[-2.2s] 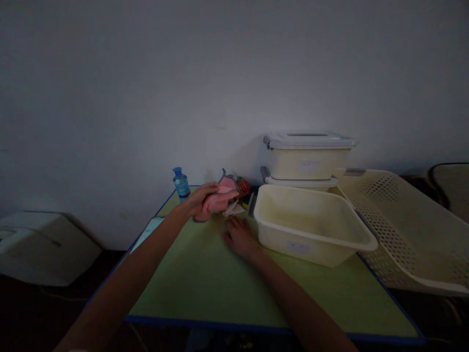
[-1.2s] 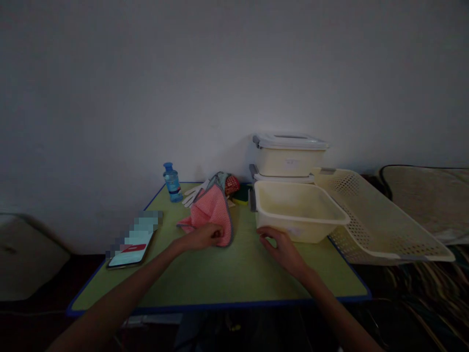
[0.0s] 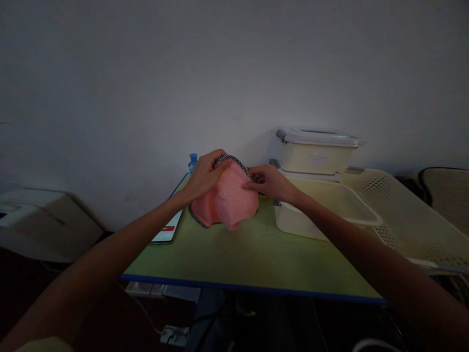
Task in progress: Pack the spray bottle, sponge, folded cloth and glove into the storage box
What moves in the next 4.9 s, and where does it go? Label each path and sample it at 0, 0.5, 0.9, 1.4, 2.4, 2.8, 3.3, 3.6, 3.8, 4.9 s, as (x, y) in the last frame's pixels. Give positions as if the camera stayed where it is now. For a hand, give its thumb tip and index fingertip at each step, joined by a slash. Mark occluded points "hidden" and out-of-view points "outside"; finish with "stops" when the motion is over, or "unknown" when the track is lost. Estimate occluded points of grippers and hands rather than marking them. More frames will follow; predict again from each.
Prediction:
pink cloth with gray trim: (226, 196) (226, 191) (226, 194) (228, 202) (232, 223) (234, 184) (235, 240) stops
left hand: (230, 160)/(226, 168) (194, 143)/(190, 150) (184, 153)/(183, 157) (190, 164)/(189, 170) (187, 174)/(186, 181) (179, 161)/(182, 161) (189, 266)/(195, 274) (209, 234)/(215, 231) (225, 219)/(232, 216) (225, 221)/(221, 207)
right hand: (241, 185)/(253, 186) (264, 187)/(279, 190) (276, 181)/(296, 184) (282, 189)/(305, 189) (292, 180)/(296, 182) (296, 172)/(295, 175) (290, 274)/(281, 282) (269, 243)/(259, 246) unknown

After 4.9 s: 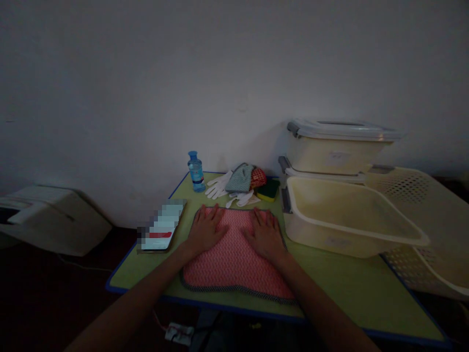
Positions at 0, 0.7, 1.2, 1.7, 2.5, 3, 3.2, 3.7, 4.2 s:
pink cloth with gray trim: (235, 249) (237, 247) (237, 247) (237, 248) (237, 247) (237, 250) (236, 256) (238, 264) (244, 264)
left hand: (227, 227)/(223, 210) (235, 230)/(238, 216) (219, 229)/(219, 214) (214, 224)/(213, 211) (216, 210)/(215, 205) (202, 214)/(210, 208) (202, 218)/(205, 217) (192, 249)/(195, 257) (196, 280)/(204, 276)
right hand: (243, 228)/(251, 212) (241, 236)/(240, 219) (250, 236)/(253, 220) (255, 233)/(255, 218) (259, 212)/(250, 203) (261, 217)/(250, 211) (264, 225)/(254, 224) (278, 261)/(268, 259) (286, 297)/(273, 292)

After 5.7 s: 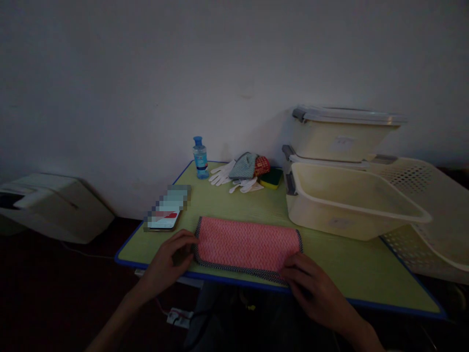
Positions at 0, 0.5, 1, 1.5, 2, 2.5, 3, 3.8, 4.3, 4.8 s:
left hand: (191, 252)/(201, 245) (202, 243)/(193, 225) (202, 248)/(197, 229) (199, 245)/(193, 227) (198, 250)/(194, 227) (195, 253)/(200, 248) (194, 257)/(204, 264) (205, 258)/(207, 257) stops
right hand: (293, 275)/(278, 276) (290, 275)/(278, 278) (288, 274)/(277, 278) (291, 273)/(278, 274) (292, 278)/(281, 280) (288, 282)/(278, 280) (284, 282)/(281, 286) (295, 257)/(285, 257) (305, 260)/(291, 259) (313, 273)/(290, 265)

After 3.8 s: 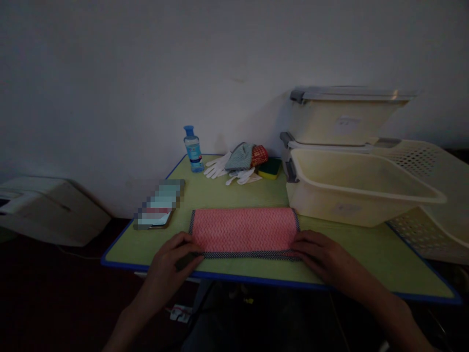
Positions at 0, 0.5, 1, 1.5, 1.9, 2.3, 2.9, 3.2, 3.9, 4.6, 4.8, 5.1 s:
left hand: (201, 254)/(203, 252) (200, 254)/(203, 253) (201, 254)/(203, 252) (198, 253)/(202, 249) (196, 253)/(200, 253) (195, 253)/(201, 253) (190, 241)/(202, 238) (220, 216)/(229, 208) (230, 235)/(233, 212) (228, 260)/(235, 216) (229, 261)/(237, 220) (231, 256)/(238, 220)
right hand: (298, 248)/(287, 249) (309, 251)/(294, 250) (318, 264)/(293, 257) (318, 264)/(294, 257) (317, 264)/(293, 257) (319, 266)/(294, 256) (316, 249)/(291, 250) (265, 221)/(241, 209) (250, 234)/(244, 214) (258, 262)/(248, 232) (249, 264)/(240, 240) (247, 255)/(239, 236)

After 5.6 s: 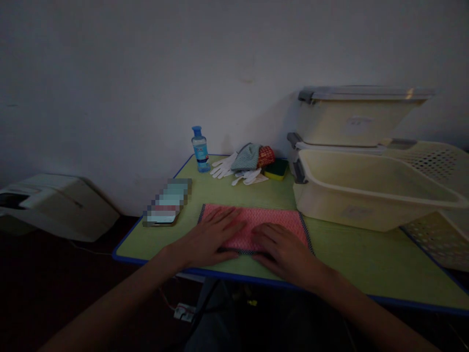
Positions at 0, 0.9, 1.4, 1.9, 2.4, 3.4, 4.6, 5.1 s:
left hand: (237, 255)/(244, 225) (231, 256)/(232, 254) (229, 250)/(230, 246) (212, 247)/(220, 246) (196, 248)/(212, 246) (229, 238)/(229, 226) (251, 242)/(249, 208) (249, 249)/(248, 209)
right hand: (255, 255)/(252, 243) (259, 258)/(257, 258) (259, 255)/(257, 255) (267, 257)/(255, 250) (280, 260)/(258, 253) (248, 245)/(246, 230) (241, 230)/(243, 205) (248, 245)/(246, 212)

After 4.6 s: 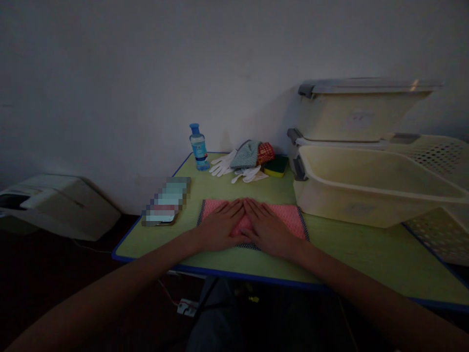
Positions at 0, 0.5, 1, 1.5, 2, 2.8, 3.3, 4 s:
right hand: (241, 229)/(242, 204) (248, 244)/(246, 211) (260, 252)/(258, 251) (262, 249)/(257, 250) (260, 248)/(253, 251) (239, 231)/(236, 206) (265, 229)/(259, 209) (288, 247)/(275, 224)

